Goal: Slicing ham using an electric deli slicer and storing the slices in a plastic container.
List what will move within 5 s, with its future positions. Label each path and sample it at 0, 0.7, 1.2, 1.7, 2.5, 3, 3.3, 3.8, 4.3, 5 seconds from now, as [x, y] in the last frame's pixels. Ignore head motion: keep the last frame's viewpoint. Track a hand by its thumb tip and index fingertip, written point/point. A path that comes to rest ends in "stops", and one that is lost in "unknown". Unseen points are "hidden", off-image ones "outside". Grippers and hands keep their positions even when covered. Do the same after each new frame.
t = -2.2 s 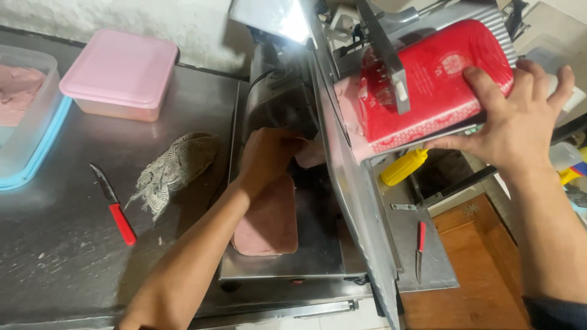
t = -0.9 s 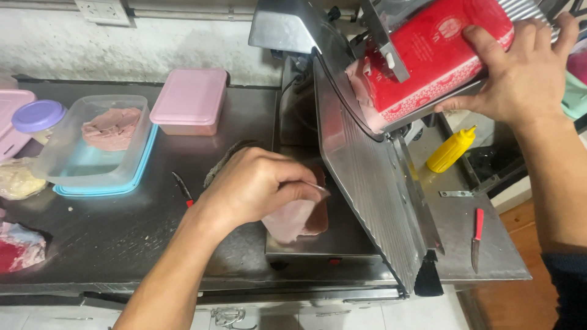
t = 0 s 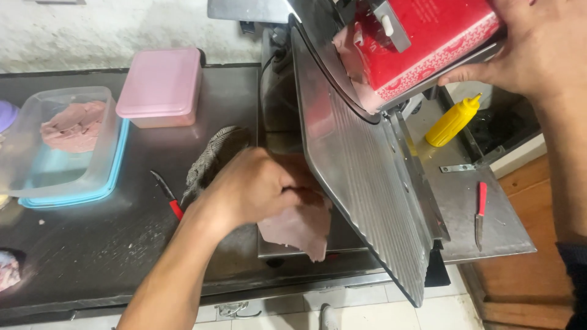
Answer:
ham block in red wrapper: [422, 44] [428, 43] [431, 36] [404, 42] [423, 108] [481, 173] [472, 168] [464, 139] [456, 92] [421, 32]
metal slicer carriage: [440, 50] [446, 50] [450, 40] [444, 26] [472, 84] [556, 139] [523, 129] [495, 99] [476, 57] [437, 2]
ham slice: [298, 225] [295, 193] hidden hidden hidden hidden hidden hidden hidden hidden
left hand: [312, 199]/[315, 193] [309, 159]/[308, 154] [265, 149]/[261, 124] [350, 263]/[344, 251] [390, 279]/[361, 245] [391, 292]/[353, 233] [381, 283]/[335, 214] [374, 295]/[346, 222] [318, 140]/[311, 131] [310, 122]/[309, 114]
right hand: [452, 84]/[493, 0] [449, 79]/[456, 9] [444, 86]/outside [434, 81]/[426, 72] [461, 162]/[437, 157] [540, 255]/outside [487, 254]/outside [469, 214]/[580, 104] [464, 155]/[539, 57] [432, 102]/outside

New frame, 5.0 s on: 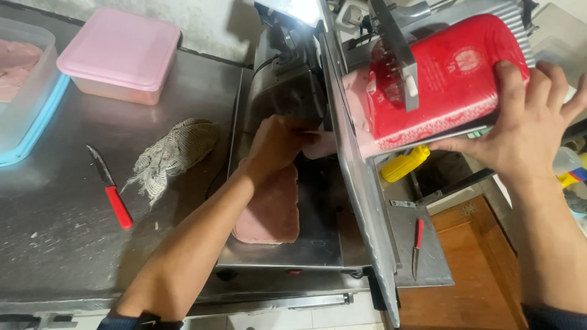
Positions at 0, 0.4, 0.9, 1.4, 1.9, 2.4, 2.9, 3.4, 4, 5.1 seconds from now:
ham block in red wrapper: [436, 84] [427, 70] [434, 72] [437, 79] [450, 77] [440, 76] [401, 91] [423, 157] [508, 236] [465, 148]
metal slicer carriage: [454, 64] [449, 58] [455, 68] [458, 76] [461, 80] [473, 72] [437, 90] [466, 146] [554, 204] [479, 118]
ham slice: [320, 145] [301, 141] [297, 187] [288, 208] [283, 196] hidden hidden hidden hidden hidden
left hand: [314, 136]/[313, 129] [306, 134]/[304, 126] [299, 158]/[311, 149] [307, 187]/[315, 179] [301, 159]/[292, 153] [344, 276]/[323, 243] [382, 321]/[346, 273] [394, 317]/[363, 267] [380, 328]/[363, 266] [329, 158]/[327, 134]
right hand: [432, 147]/[509, 78] [428, 130]/[501, 61] [440, 131]/[508, 66] [442, 134]/[508, 71] [450, 133]/[525, 54] [444, 134]/[487, 117] [414, 133]/[407, 122] [433, 202]/[422, 183] [482, 286]/outside [473, 211]/[519, 147]

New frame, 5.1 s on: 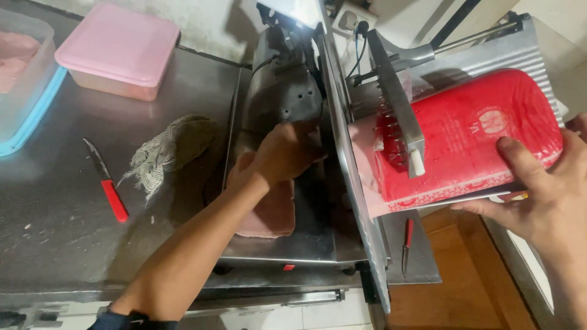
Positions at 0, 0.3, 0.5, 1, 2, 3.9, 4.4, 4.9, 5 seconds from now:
ham block in red wrapper: [459, 142] [452, 122] [449, 112] [432, 90] [458, 89] stops
metal slicer carriage: [472, 115] [465, 97] [463, 89] [447, 69] [461, 66] [461, 66] [461, 66] hidden hidden
stack of ham slices: [269, 206] [269, 206] [269, 206] [269, 206] [269, 206] [266, 239] [258, 280] [115, 250] [72, 222]
ham slice: hidden [335, 132] [330, 137] [316, 139] [286, 154] hidden hidden hidden hidden
left hand: [325, 151]/[324, 127] [336, 149]/[325, 128] [337, 140]/[334, 124] [308, 133]/[310, 124] [293, 129]/[290, 115] [291, 202]/[274, 198] [245, 259]/[233, 238] [50, 228]/[86, 197] outside/[29, 168]
right hand: [463, 206]/[509, 144] [459, 186]/[504, 125] [450, 174]/[498, 114] [428, 147]/[476, 94] [435, 148]/[492, 99] [288, 300]/[275, 278] unknown

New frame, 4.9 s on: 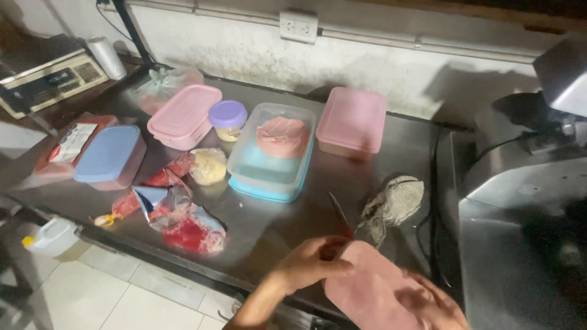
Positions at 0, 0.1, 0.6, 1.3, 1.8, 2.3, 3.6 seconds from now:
stack of ham slices: [371, 291] [348, 265] [278, 158] [268, 181] [276, 180] stops
left hand: [351, 271]/[355, 248] [320, 240]/[325, 224] [258, 148]/[259, 150] [254, 197]/[244, 172] [241, 209]/[230, 185] [291, 154]/[297, 144] [293, 158]/[303, 130]
right hand: [411, 293]/[396, 267] [387, 264]/[377, 238] [298, 147]/[298, 143] [260, 176]/[269, 163] [305, 217]/[313, 200] [314, 249]/[321, 231] [297, 228]/[293, 207]

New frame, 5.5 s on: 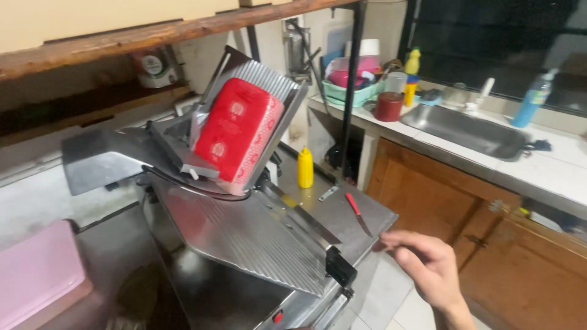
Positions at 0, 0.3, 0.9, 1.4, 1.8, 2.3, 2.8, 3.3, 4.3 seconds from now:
ham block in red wrapper: [237, 131] [237, 131] [265, 128] [305, 161] [379, 187] [331, 199] [346, 197] [351, 202] [351, 192]
metal slicer carriage: [252, 115] [252, 115] [265, 114] [310, 135] [343, 152] stops
spiked metal slicer clamp arm: [179, 151] [179, 151] [179, 151] [179, 151] [248, 210] [244, 207] [244, 215] [248, 216] [253, 213]
right hand: [399, 252]/[386, 237] [309, 147]/[301, 140] [294, 138]/[278, 135] [338, 172]/[320, 173] [417, 176]/[420, 165] [294, 187]/[264, 174] [304, 169]/[316, 148] [385, 151]/[382, 143] [374, 190]/[348, 148]

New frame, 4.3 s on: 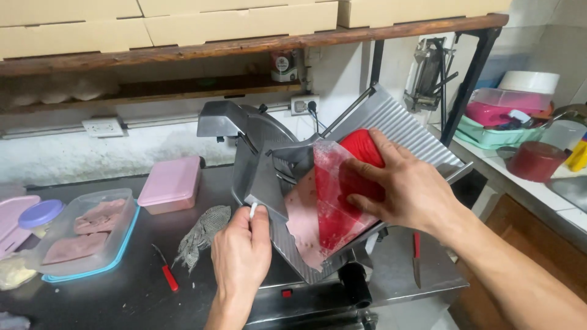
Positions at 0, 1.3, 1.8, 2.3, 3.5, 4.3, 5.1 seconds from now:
ham block in red wrapper: [338, 197] [333, 190] [326, 180] [343, 169] [326, 138] [315, 119] [326, 117]
metal slicer carriage: [381, 170] [371, 156] [362, 146] [370, 140] [354, 115] [343, 104] [354, 103]
spiked metal slicer clamp arm: [266, 183] [277, 122] stops
ham slice: hidden hidden hidden hidden [292, 177] [276, 184] [244, 240]
left hand: [262, 208]/[261, 224] [277, 295]/[265, 294] [267, 306]/[258, 303] [249, 254]/[242, 251] [290, 187]/[286, 176] [269, 187]/[271, 183] [255, 227]/[262, 223]
right hand: [353, 202]/[346, 159] [351, 242]/[343, 163] [355, 225]/[342, 168] [372, 204]/[351, 158] [349, 169]/[326, 126] [341, 148]/[321, 105] [345, 151]/[353, 92]

